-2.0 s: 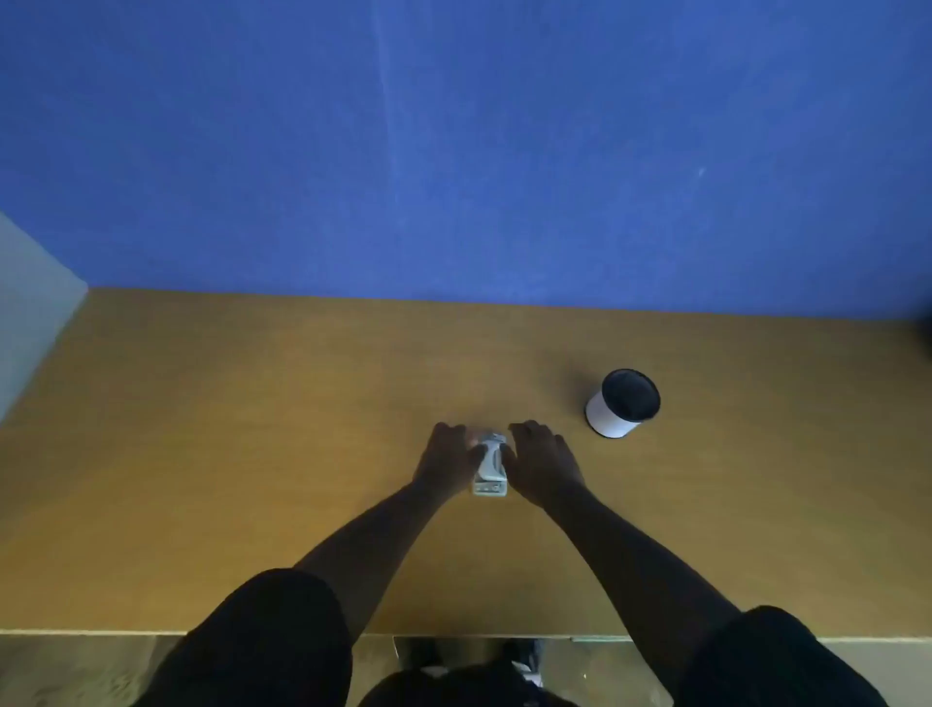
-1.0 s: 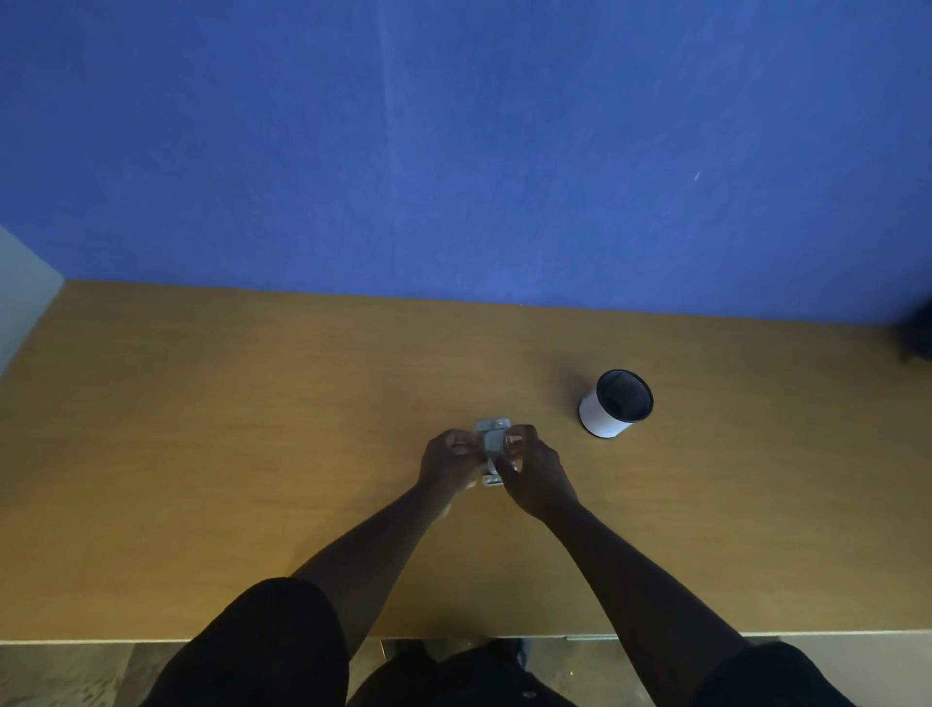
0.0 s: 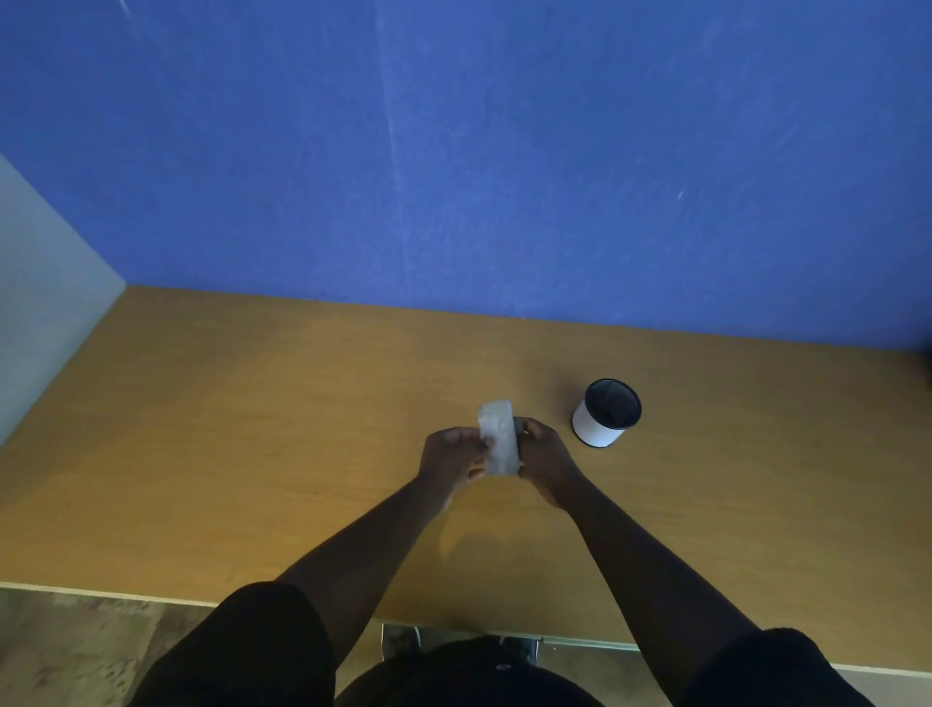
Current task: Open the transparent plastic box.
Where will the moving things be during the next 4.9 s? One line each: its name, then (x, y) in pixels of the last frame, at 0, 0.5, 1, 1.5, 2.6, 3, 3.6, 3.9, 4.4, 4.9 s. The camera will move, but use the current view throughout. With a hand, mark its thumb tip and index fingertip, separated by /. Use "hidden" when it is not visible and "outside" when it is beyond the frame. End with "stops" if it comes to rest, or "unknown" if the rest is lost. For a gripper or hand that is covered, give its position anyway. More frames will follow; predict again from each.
grey hole punch (box lid): (517, 442) (510, 437) (503, 432) (482, 428) (476, 422) stops
transparent plastic box tray: (498, 437) (506, 441) (487, 430) (471, 427) (463, 423) stops
left hand: (495, 443)/(493, 441) (498, 447)/(494, 443) (476, 437)/(478, 429) (473, 420)/(487, 419) (470, 449)/(485, 416) (467, 441)/(481, 412) (460, 397)/(472, 394) (461, 400)/(475, 397) (466, 415)/(478, 402) (461, 418)/(470, 409)
right hand: (513, 438)/(494, 434) (511, 443)/(494, 431) (503, 427)/(492, 417) (479, 414)/(493, 396) (471, 400)/(488, 383) (471, 399)/(484, 379) (474, 411)/(486, 382) (476, 411)/(487, 381) (473, 405)/(487, 380) (491, 394)/(480, 393)

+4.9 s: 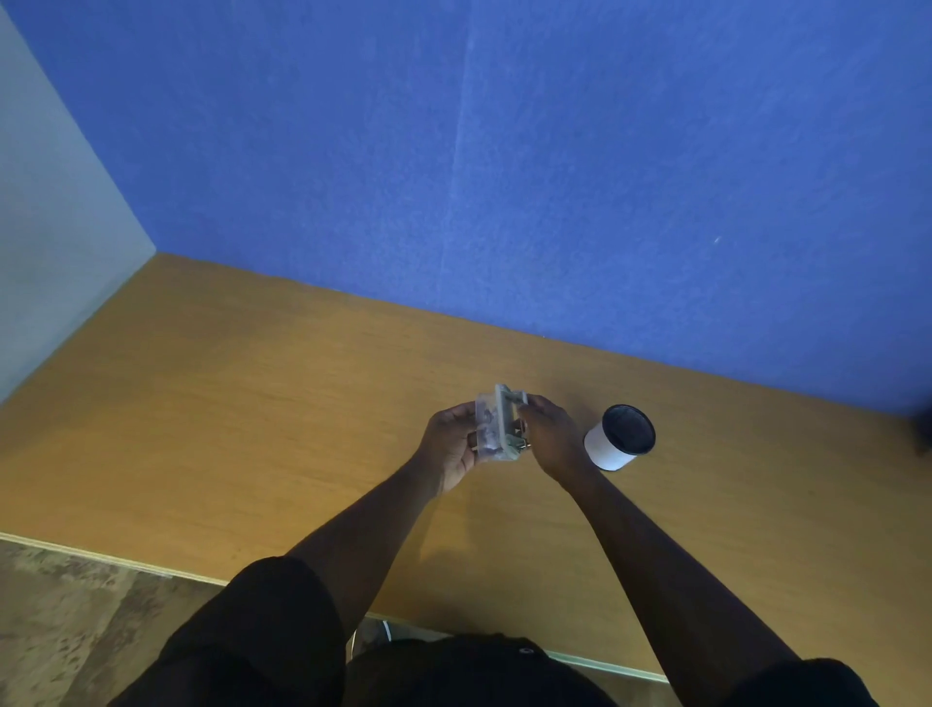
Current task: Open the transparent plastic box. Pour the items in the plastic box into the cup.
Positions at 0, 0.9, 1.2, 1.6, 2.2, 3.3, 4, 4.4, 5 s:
grey hole punch (box lid): (510, 421) (529, 421) (539, 434) (520, 463) (504, 463) (575, 463) stops
transparent plastic box tray: (488, 426) (490, 429) (475, 423) (477, 422) (476, 423) (628, 402) (637, 407) (639, 413) (640, 419)
small white paper bits: (489, 430) (492, 430) (476, 423) (478, 424) (477, 426) (629, 407) (638, 420) (638, 441) (638, 441)
left hand: (489, 423)/(499, 416) (481, 423)/(492, 414) (468, 419)/(477, 409) (465, 421)/(482, 412) (466, 420)/(482, 411) (615, 390)/(614, 378) (617, 393)/(624, 387) (616, 408)/(612, 419) (620, 432)/(631, 426)
right hand: (524, 403)/(511, 401) (553, 409)/(532, 412) (542, 435)/(529, 423) (500, 476)/(529, 442) (489, 473)/(522, 457) (652, 401)/(644, 396) (668, 414)/(651, 407) (665, 426)/(663, 437) (666, 421)/(655, 425)

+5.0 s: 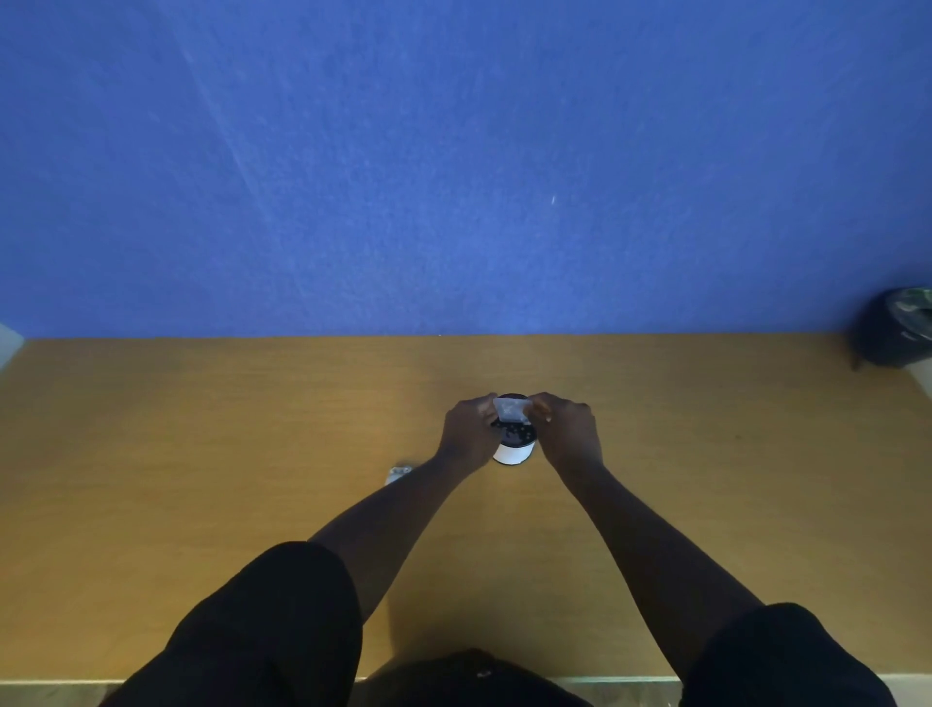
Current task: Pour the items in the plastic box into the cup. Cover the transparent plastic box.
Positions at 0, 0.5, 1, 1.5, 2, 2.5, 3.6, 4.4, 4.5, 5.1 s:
grey hole punch (box lid): (398, 474) (398, 474) (398, 474) (398, 474) (398, 474) (398, 474) (398, 474) (359, 497) (359, 497) (300, 477)
transparent plastic box tray: (511, 410) (521, 404) (529, 391) (513, 411) (515, 415) (521, 413) (450, 414) (327, 460) (322, 461) (332, 472)
left hand: (489, 428)/(502, 419) (495, 426)/(507, 423) (499, 405)/(509, 392) (492, 446)/(483, 391) (496, 457)/(495, 403) (503, 449)/(516, 397) (435, 415)/(441, 417) (318, 463)/(318, 465) (314, 464)/(316, 467) (321, 473)/(322, 476)
right hand: (537, 406)/(531, 411) (542, 405)/(542, 415) (551, 395)/(551, 406) (538, 415)/(525, 406) (544, 422)/(527, 411) (539, 422)/(525, 419) (471, 406)/(468, 409) (376, 494)/(407, 466) (378, 494)/(409, 465) (352, 458)/(355, 460)

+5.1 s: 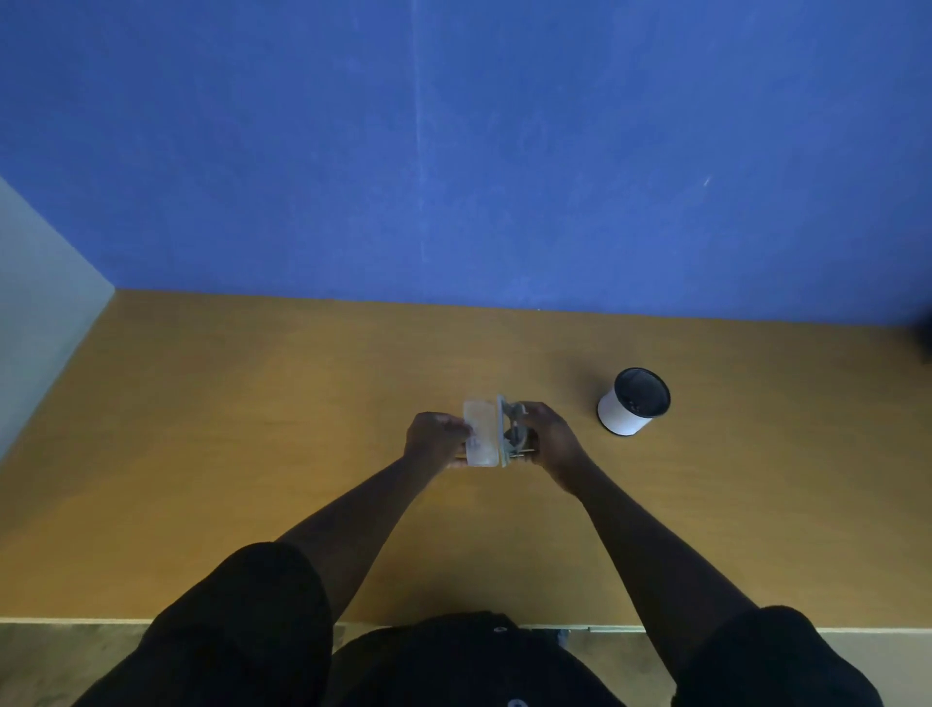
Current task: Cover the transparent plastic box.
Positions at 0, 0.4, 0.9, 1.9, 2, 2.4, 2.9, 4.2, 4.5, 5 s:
grey hole punch (box lid): (513, 431) (504, 426) (511, 421) (523, 413) (520, 414) (513, 411) (484, 399) (512, 408) (515, 417) (521, 431)
left hand: (474, 433)/(472, 436) (489, 435)/(486, 433) (489, 425)/(496, 422) (502, 448)/(508, 414) (501, 445)/(507, 408) (494, 383)/(501, 386) (462, 383)/(467, 386) (501, 435)/(497, 386) (514, 427)/(503, 402) unknown
right hand: (515, 419)/(508, 422) (513, 418)/(510, 404) (507, 405)/(512, 390) (534, 379)/(524, 392) (531, 383)/(523, 395) (528, 382)/(520, 390) (511, 410)/(499, 412) (527, 375)/(519, 383) (504, 422)/(516, 426) (512, 434)/(524, 438)

